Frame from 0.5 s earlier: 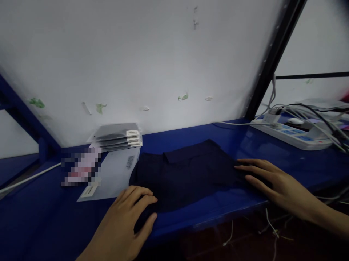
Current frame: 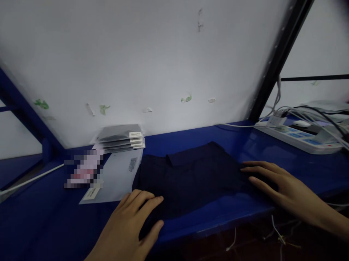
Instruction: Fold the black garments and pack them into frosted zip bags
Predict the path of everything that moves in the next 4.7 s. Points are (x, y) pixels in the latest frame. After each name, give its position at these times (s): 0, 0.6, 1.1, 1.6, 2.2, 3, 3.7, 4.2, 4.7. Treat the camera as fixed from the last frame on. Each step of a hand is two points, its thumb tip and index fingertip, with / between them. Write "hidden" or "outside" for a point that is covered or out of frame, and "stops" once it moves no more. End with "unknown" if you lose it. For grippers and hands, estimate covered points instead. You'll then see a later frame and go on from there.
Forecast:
black garment: (190, 181) (194, 186) (197, 183) (195, 184) (194, 184) (194, 185) (192, 186) (187, 179) (194, 175)
left hand: (156, 219)/(164, 198) (172, 210)/(167, 206) (174, 167)/(174, 167) (175, 157)/(172, 152) (172, 159)/(171, 153) (175, 164)/(171, 157) (174, 166)/(170, 159) (163, 147)/(162, 146) (167, 161)/(169, 155)
right hand: (250, 180)/(241, 172) (251, 169)/(243, 167) (226, 156)/(224, 158) (210, 141)/(207, 141) (209, 150)/(205, 147) (212, 150)/(207, 147) (210, 151)/(206, 148) (206, 140)/(204, 139) (226, 155)/(221, 151)

